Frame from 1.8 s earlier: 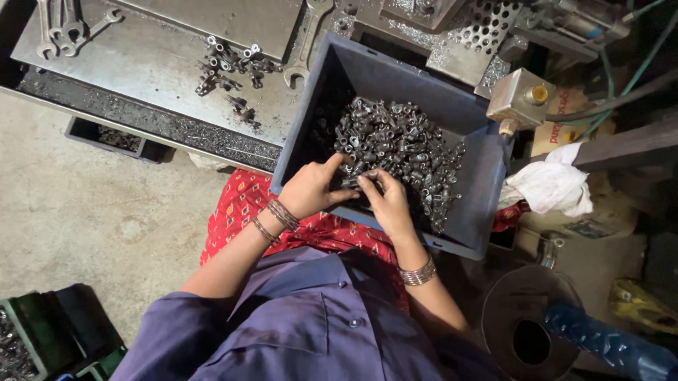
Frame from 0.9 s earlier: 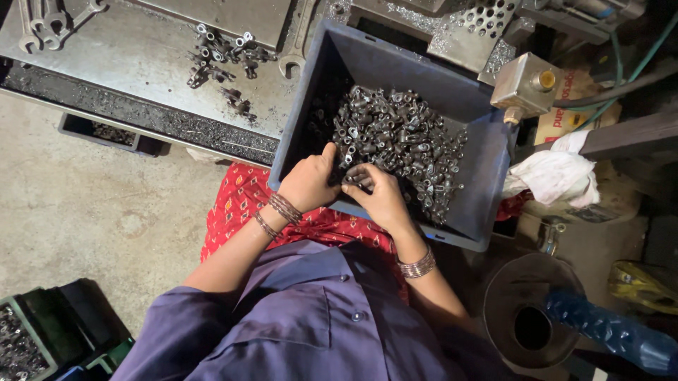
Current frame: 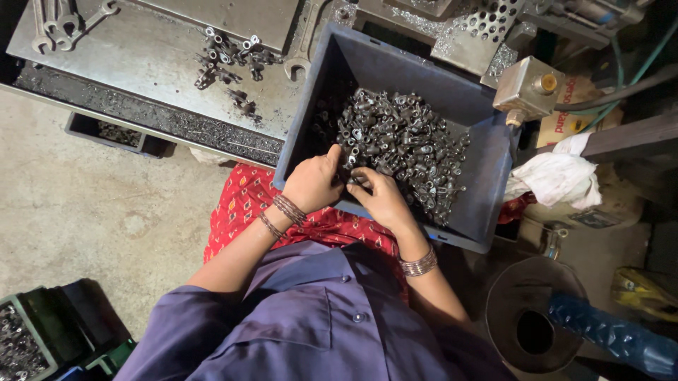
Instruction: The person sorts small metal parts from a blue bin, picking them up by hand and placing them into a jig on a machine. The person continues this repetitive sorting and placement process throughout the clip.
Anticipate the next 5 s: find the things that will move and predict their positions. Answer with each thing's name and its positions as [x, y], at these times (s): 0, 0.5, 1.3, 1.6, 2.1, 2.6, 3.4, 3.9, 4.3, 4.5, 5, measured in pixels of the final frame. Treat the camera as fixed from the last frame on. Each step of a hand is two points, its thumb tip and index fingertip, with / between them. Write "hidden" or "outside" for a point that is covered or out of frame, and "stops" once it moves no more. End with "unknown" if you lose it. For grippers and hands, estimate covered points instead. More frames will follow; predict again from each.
small dark metal part: [352, 180] [351, 179] [351, 175] [353, 171] [476, 15] outside [493, 8] outside hidden hidden hidden
left hand: [340, 183]/[334, 158] [337, 181]/[331, 157] [334, 179]/[333, 155] [334, 180]/[336, 152] [339, 172]/[340, 148] [341, 174]/[342, 151] [340, 176]/[344, 153] [343, 175]/[343, 154] [340, 177]/[342, 148] [338, 178]/[341, 148] [340, 175]/[343, 131]
right hand: [348, 187]/[352, 174] [345, 186]/[349, 174] [345, 182]/[349, 173] [351, 169]/[348, 163] outside outside [493, 9]/outside outside [533, 53]/[547, 39] [536, 108]/[536, 86] [505, 117]/[528, 82]

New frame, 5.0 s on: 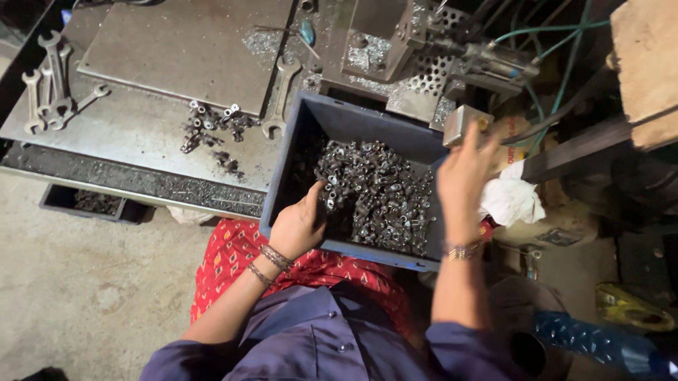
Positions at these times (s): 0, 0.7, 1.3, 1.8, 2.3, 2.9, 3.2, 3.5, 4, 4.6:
small dark metal part: hidden [348, 198] [341, 196] [340, 199] [338, 198] [336, 198] [336, 197] [334, 199] [404, 130] [425, 59]
left hand: [322, 219]/[320, 179] [340, 214]/[325, 175] [339, 220]/[331, 198] [338, 223]/[330, 204] [335, 222]/[326, 205] [335, 221]/[328, 203] [333, 219]/[328, 200] [333, 217]/[326, 196] [336, 215]/[327, 180] [331, 211]/[326, 186]
right hand: [460, 152]/[472, 123] [354, 195]/[351, 191] [339, 204]/[337, 189] [339, 207]/[337, 190] [336, 209]/[335, 189] [335, 210]/[334, 189] [335, 209]/[334, 188] [335, 208]/[330, 200] [419, 112]/[410, 110] [435, 31]/[428, 37]

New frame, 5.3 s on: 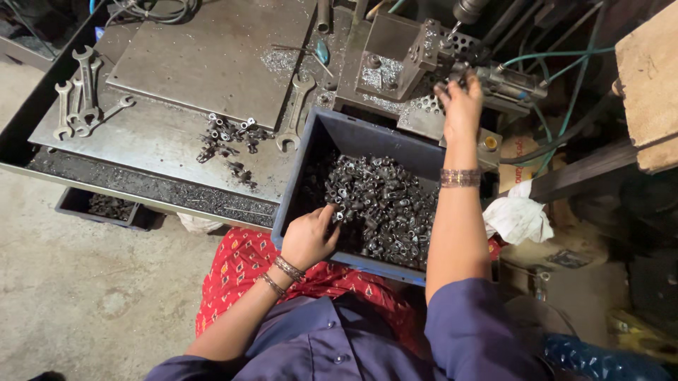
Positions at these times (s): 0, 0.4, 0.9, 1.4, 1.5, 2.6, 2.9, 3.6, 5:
small bunch of dark metal parts: [239, 171] [239, 171] [239, 171] [239, 171] [239, 171] [246, 172] [246, 177] [354, 226] hidden
left hand: [338, 228]/[333, 209] [337, 225]/[331, 209] [335, 229]/[330, 210] [326, 225]/[321, 208] [319, 217]/[322, 195] [261, 180]/[252, 151] [246, 173]/[242, 163] [366, 237]/[353, 218] [360, 246]/[344, 230]
right hand: [453, 78]/[462, 64] [458, 52]/[448, 54] [492, 150]/[485, 138] [487, 157]/[479, 140] [472, 166]/[477, 139] [375, 222]/[383, 218] [376, 224]/[383, 219] [385, 224]/[392, 214] [381, 221]/[375, 216]

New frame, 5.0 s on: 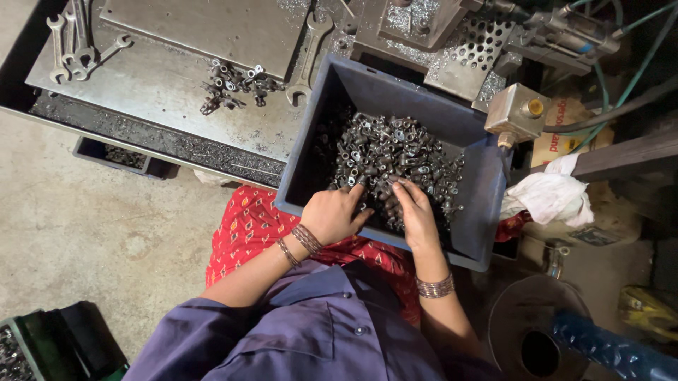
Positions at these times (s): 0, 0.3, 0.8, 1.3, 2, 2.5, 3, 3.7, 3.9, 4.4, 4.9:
small dark metal part: [392, 188] [392, 188] [390, 187] [464, 85] [476, 21] [514, 23] [489, 43] hidden hidden hidden hidden
left hand: [371, 212]/[356, 194] [370, 212]/[355, 194] [370, 212]/[354, 193] [367, 208]/[352, 192] [367, 200]/[351, 186] [370, 200]/[353, 186] [369, 204]/[354, 184] [368, 202]/[352, 185] [368, 205]/[356, 173] [365, 202]/[359, 169] [364, 199]/[353, 153]
right hand: [396, 187]/[390, 180] [395, 187]/[389, 180] [393, 186]/[388, 179] [478, 65]/[472, 69] outside/[479, 8] outside [489, 40]/[503, 17] [495, 61]/[523, 36] [526, 123]/[530, 105] [517, 133]/[527, 105] [364, 177]/[360, 170]

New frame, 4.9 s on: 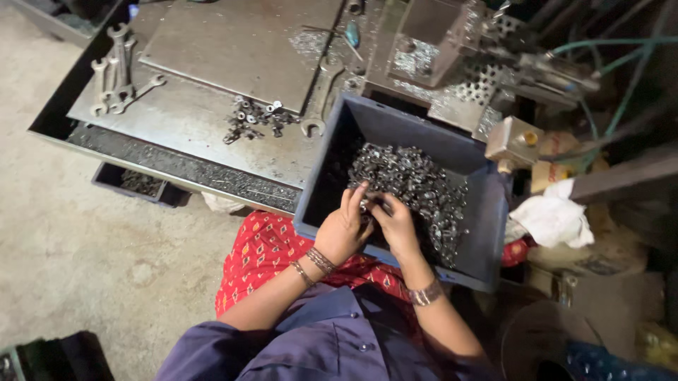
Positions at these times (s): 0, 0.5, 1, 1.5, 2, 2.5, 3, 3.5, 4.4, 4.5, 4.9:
handful of metal ring parts: [239, 128] [239, 128] [246, 123] [252, 129] [310, 148] [362, 212] stops
small dark metal part: hidden [417, 209] [385, 211] [384, 210] [377, 211] [382, 210] [383, 214] [388, 213] [477, 65] [485, 64] [485, 75]
left hand: [371, 225]/[361, 180] [311, 159]/[315, 155] [281, 137]/[246, 105] [248, 104]/[261, 116] [314, 136]/[324, 135] [364, 228]/[359, 206] [366, 224]/[359, 204] [368, 225]/[363, 203] [368, 216]/[365, 195] [368, 217]/[365, 194] [367, 222]/[365, 198]
right hand: [371, 204]/[367, 197] [409, 209]/[406, 199] [388, 212]/[385, 207] [385, 212]/[383, 206] [376, 216]/[377, 205] [379, 216]/[382, 195] [385, 208]/[385, 200] [397, 201]/[398, 198] [496, 41]/[482, 53] [494, 46]/[483, 60] [477, 82]/[484, 66]

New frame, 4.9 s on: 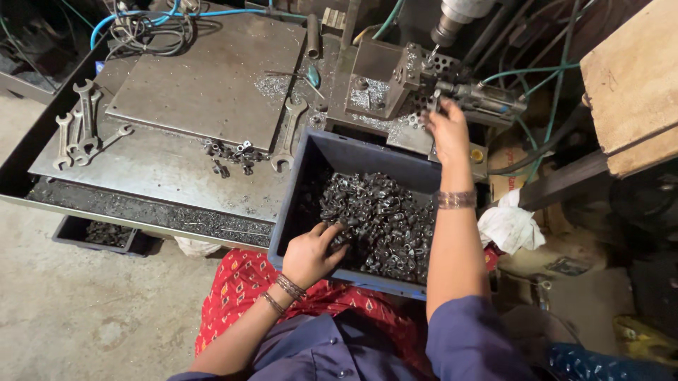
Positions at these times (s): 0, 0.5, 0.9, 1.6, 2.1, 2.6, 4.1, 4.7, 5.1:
small dark metal part: [436, 103] [433, 84] hidden hidden hidden hidden hidden hidden hidden
left hand: [346, 248]/[341, 225] [344, 244]/[338, 223] [344, 248]/[339, 227] [347, 246]/[334, 209] [353, 247]/[329, 202] [345, 253]/[333, 241] [342, 254]/[329, 235] stops
right hand: [431, 109]/[434, 95] [440, 74]/[426, 75] [482, 168]/[477, 152] [366, 213]/[362, 203] [359, 224]/[355, 221] [360, 223]/[350, 221] [347, 228]/[341, 225] [345, 229]/[338, 225] [342, 231]/[336, 226]

